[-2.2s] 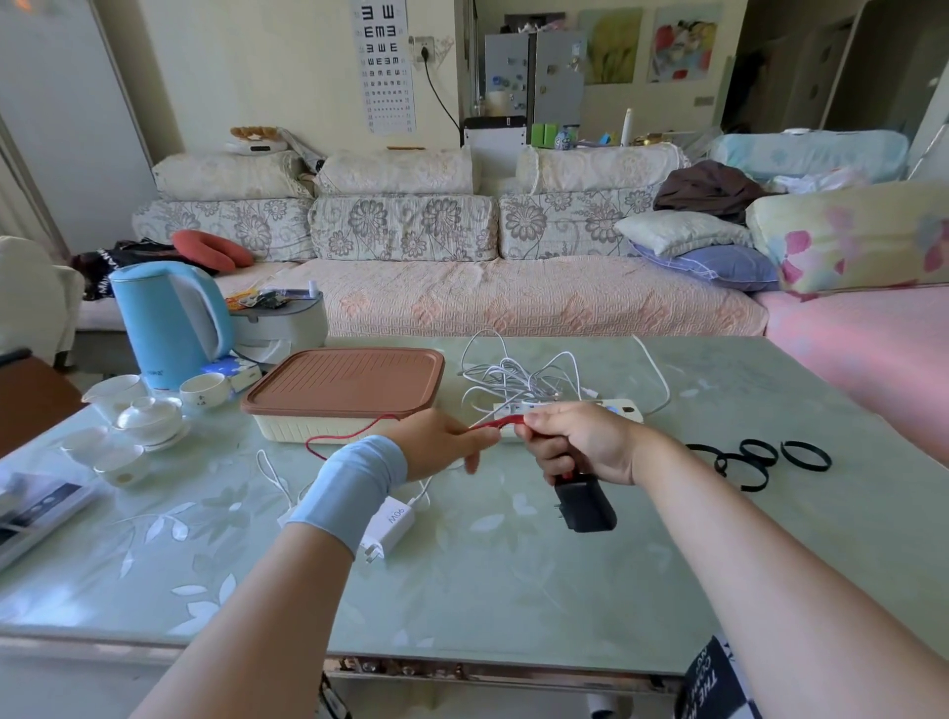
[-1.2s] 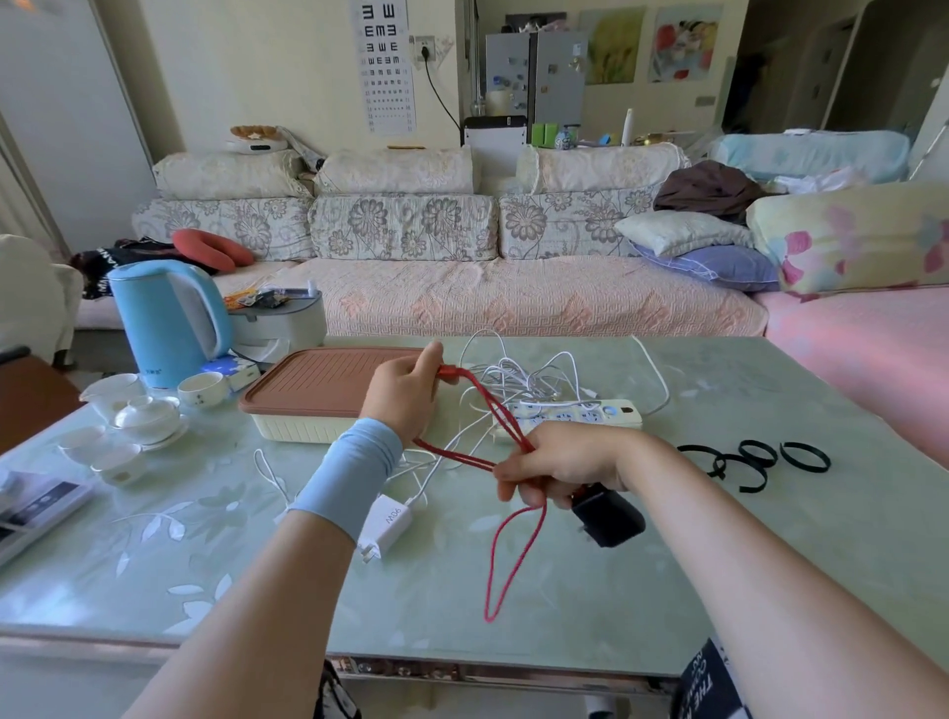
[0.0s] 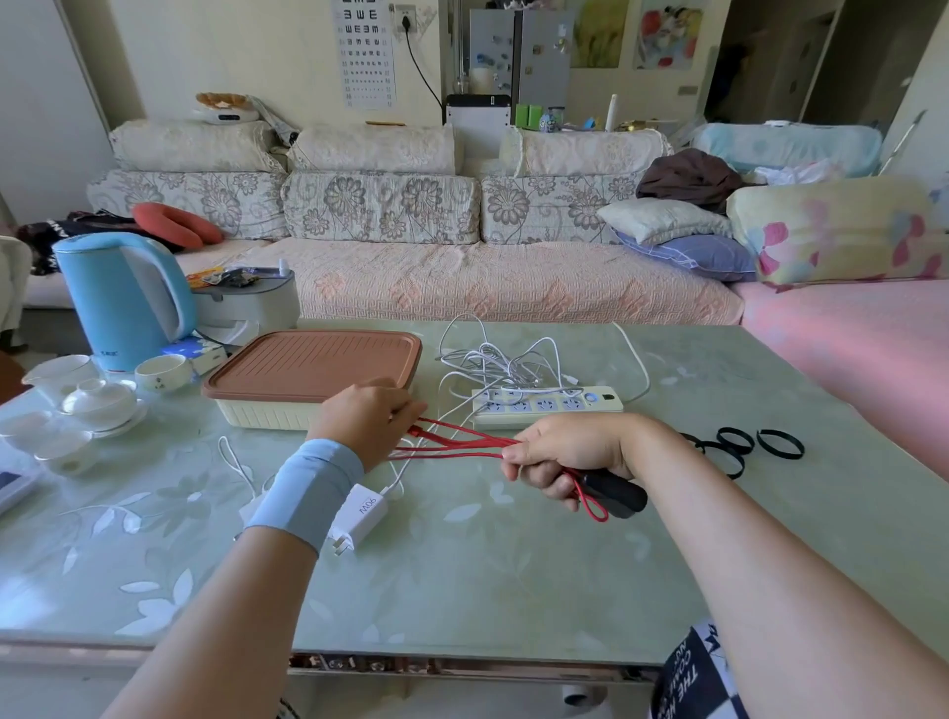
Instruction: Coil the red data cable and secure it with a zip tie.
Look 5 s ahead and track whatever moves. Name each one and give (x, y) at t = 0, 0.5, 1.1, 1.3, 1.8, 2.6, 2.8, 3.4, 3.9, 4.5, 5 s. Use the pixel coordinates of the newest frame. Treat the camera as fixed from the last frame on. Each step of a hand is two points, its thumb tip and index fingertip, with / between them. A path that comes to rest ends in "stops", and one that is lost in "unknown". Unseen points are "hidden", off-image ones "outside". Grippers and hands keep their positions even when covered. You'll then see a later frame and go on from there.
red cable with black charger: (497, 445) (491, 441) (497, 393) (500, 388) (497, 421) (515, 405) (516, 397) (494, 419) (480, 416) (491, 430) (467, 450)
black cable tie: hidden hidden hidden hidden hidden hidden hidden (586, 450) (533, 419) (519, 405) (517, 408)
left hand: (412, 398)/(403, 420) (481, 448)/(479, 470) (470, 377)/(474, 400) (469, 368)/(475, 391) (465, 360)/(475, 373) (517, 388)/(539, 401) (519, 385)/(532, 407) (504, 390)/(510, 397) (516, 406)/(512, 406) (516, 407)/(503, 411) (496, 431)/(488, 439)
right hand: (501, 457)/(513, 475) (494, 436)/(501, 459) (514, 401)/(520, 426) (488, 397)/(501, 438) (479, 459)/(481, 472) (497, 423)/(514, 439) (501, 428)/(509, 444) (598, 453)/(595, 461) (541, 411)/(539, 416) (529, 424)/(530, 402) (548, 386)/(546, 361)

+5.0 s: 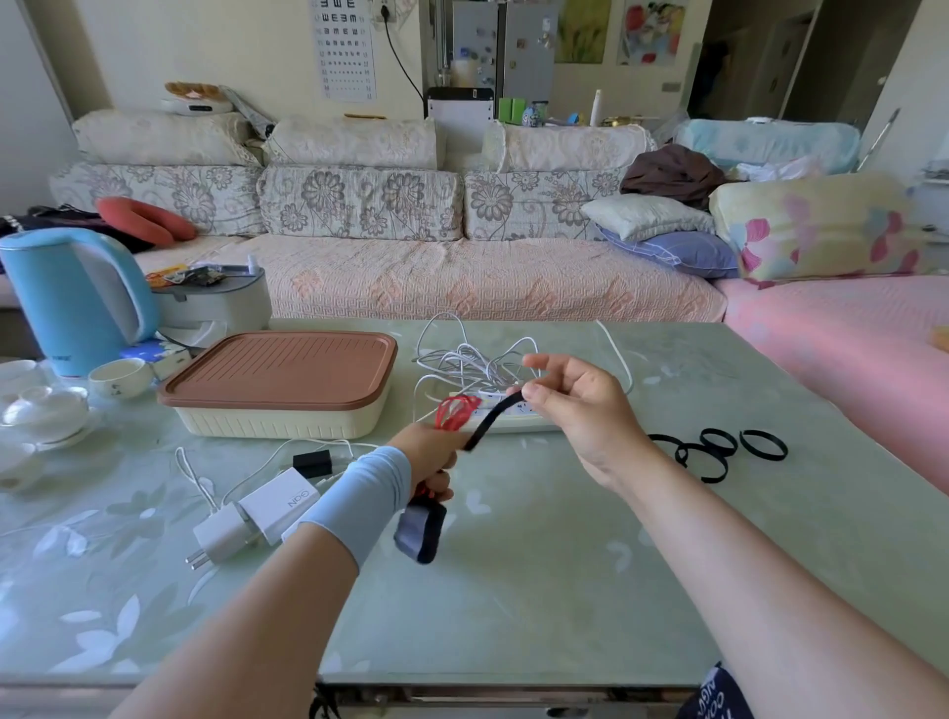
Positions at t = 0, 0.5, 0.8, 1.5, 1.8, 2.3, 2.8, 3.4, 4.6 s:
red cable with black charger: (440, 460) (474, 415) (471, 429) (475, 443) (477, 445) (483, 420) (488, 441) (507, 453) (456, 456)
black cable tie: (492, 415) (497, 412) (500, 410) (495, 388) (483, 406) (477, 413) (488, 435) (496, 438) hidden
left hand: (471, 438)/(462, 447) (510, 418)/(505, 423) (505, 403)/(499, 410) (488, 416)/(505, 416) (499, 424)/(517, 413) (472, 392)/(482, 416) (493, 408)/(496, 438) (508, 419)/(483, 448) (468, 420)/(469, 446)
right hand: (524, 392)/(521, 365) (510, 413)/(519, 371) (501, 420)/(496, 397) (506, 404)/(499, 400) (491, 421)/(496, 421) (484, 418)/(494, 436) (516, 444)/(503, 441) (507, 429)/(503, 422) (470, 446)/(474, 445)

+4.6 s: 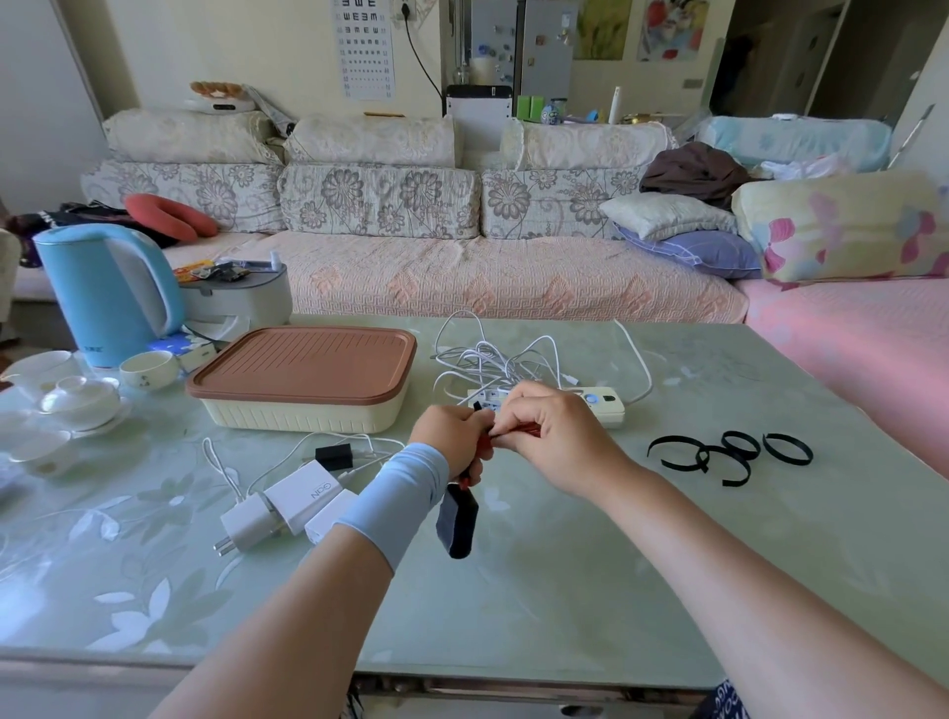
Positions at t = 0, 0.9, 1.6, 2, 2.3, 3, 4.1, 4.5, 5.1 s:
red cable with black charger: (477, 452) (481, 446) (498, 441) (488, 454) (488, 449) (500, 440) (451, 427) (340, 442) (148, 528)
black cable tie: hidden (506, 428) (509, 430) (513, 440) (505, 438) (508, 434) (446, 420) (314, 435) (200, 481)
left hand: (489, 417)/(490, 442) (507, 408)/(500, 429) (515, 408)/(504, 428) (521, 429)/(513, 439) (512, 429)/(503, 435) (513, 448)/(518, 441) (445, 414)/(449, 418) (309, 436)/(287, 389) (67, 512)/(68, 479)
right hand: (492, 443)/(496, 442) (507, 436)/(518, 421) (524, 421)/(512, 458) (523, 446)/(512, 437) (514, 440)/(504, 426) (520, 437)/(516, 417) (463, 486)/(458, 471) (385, 450)/(370, 456) (141, 493)/(158, 504)

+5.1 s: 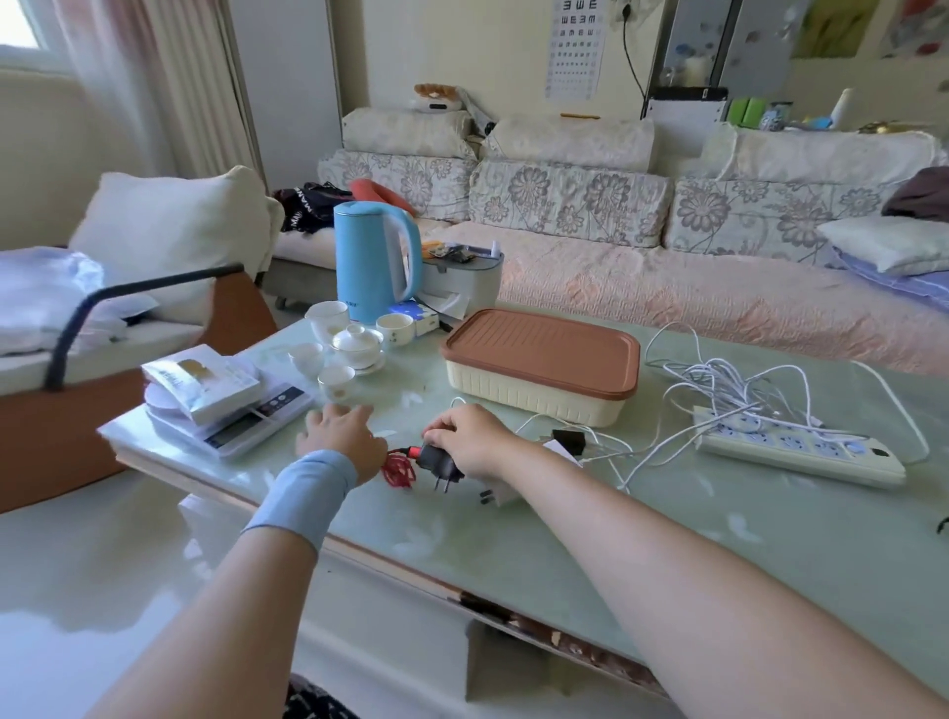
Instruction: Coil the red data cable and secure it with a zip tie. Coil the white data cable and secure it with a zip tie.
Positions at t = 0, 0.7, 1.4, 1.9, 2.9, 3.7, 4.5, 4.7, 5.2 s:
red cable with black charger: (408, 463) (369, 462) stops
black cable tie: (476, 434) (365, 451) stops
white cable with rounded white charger: (504, 488) (515, 474) (579, 413) (798, 516) (857, 537) (865, 549) (814, 550) (670, 506) (689, 526)
left hand: (375, 434)/(370, 407) (514, 480)/(518, 437) (605, 432)/(583, 388) (729, 456)/(708, 459) (642, 407)/(651, 395) (743, 362)/(759, 369) (719, 356)/(745, 365) (697, 307)/(711, 319) (670, 317)/(703, 329)
right hand: (430, 433)/(434, 445) (537, 459)/(516, 454) (591, 387)/(565, 406) (754, 481)/(756, 492) (858, 501)/(832, 486) (805, 492)/(779, 518) (855, 424)/(845, 406) (844, 439)/(814, 425) (756, 453)/(759, 476)

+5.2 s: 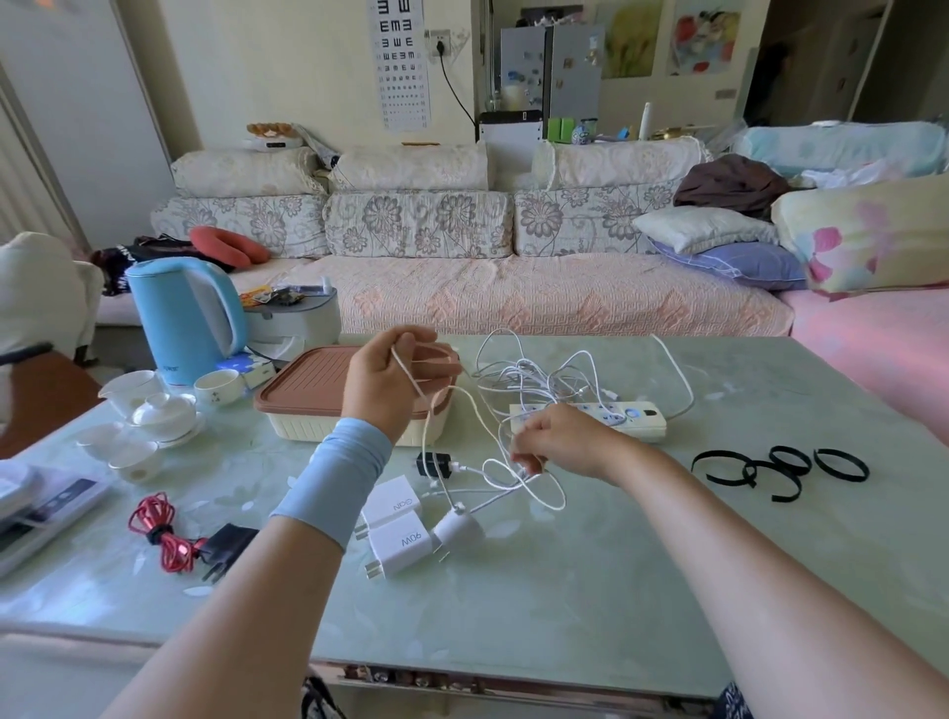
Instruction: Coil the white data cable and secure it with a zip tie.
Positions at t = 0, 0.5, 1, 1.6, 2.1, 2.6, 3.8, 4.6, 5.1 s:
small black adapter with white cable: (433, 464) (433, 464) (433, 464) (433, 464) (433, 464) (384, 469) (406, 376) (374, 452) (374, 452)
left hand: (407, 340)/(436, 346) (412, 391)/(456, 379) (474, 384)/(504, 358) (386, 368)/(402, 388) (388, 399)/(402, 418) (414, 387)/(396, 422) (407, 446)/(416, 460) (356, 391)/(378, 396) (243, 369)/(258, 368)
right hand: (515, 444)/(517, 464) (544, 361)/(539, 368) (491, 385)/(499, 413) (477, 429)/(476, 404) (444, 372)/(415, 358) (451, 428)/(462, 448) (481, 391)/(471, 387) (438, 399)/(429, 403) (466, 376)/(460, 394)

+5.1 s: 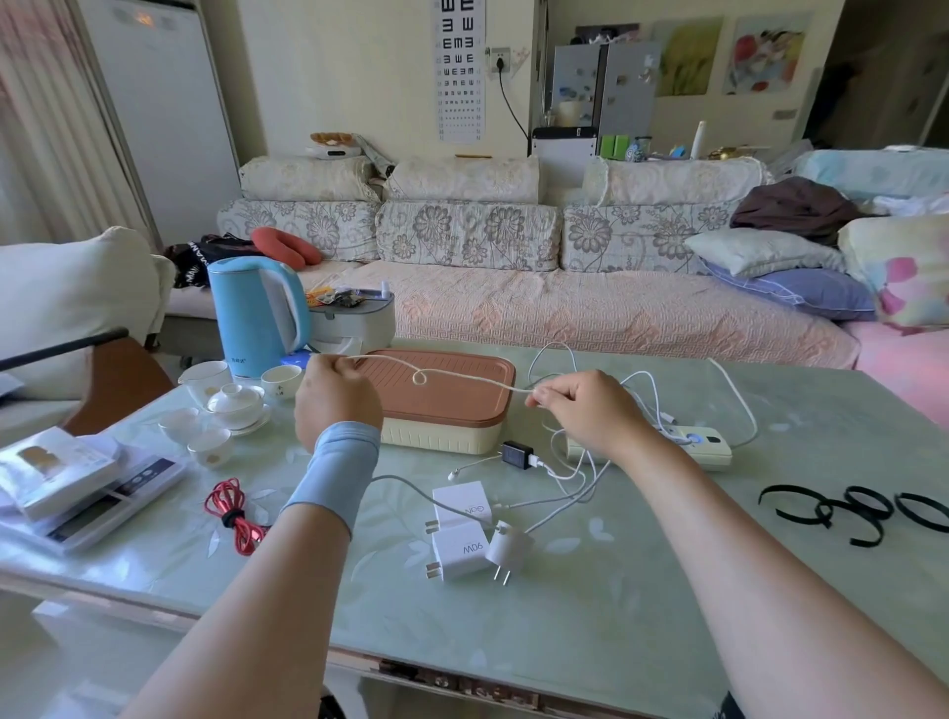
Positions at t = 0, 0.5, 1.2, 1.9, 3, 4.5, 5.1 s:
white cable with rounded white charger: (507, 546) (514, 548) (518, 550) (507, 547) (510, 549) (534, 525) (675, 537)
left hand: (329, 367)/(339, 367) (462, 367)/(468, 375) (413, 349)/(427, 359) (352, 372)/(361, 387) (326, 381)/(318, 352) (543, 465)/(500, 426) (522, 478)/(542, 473)
right hand: (538, 389)/(530, 407) (509, 375)/(484, 412) (507, 409)/(526, 420) (538, 371)/(538, 408) (492, 415)/(492, 446) (516, 482)/(521, 495) (614, 496)/(606, 508)

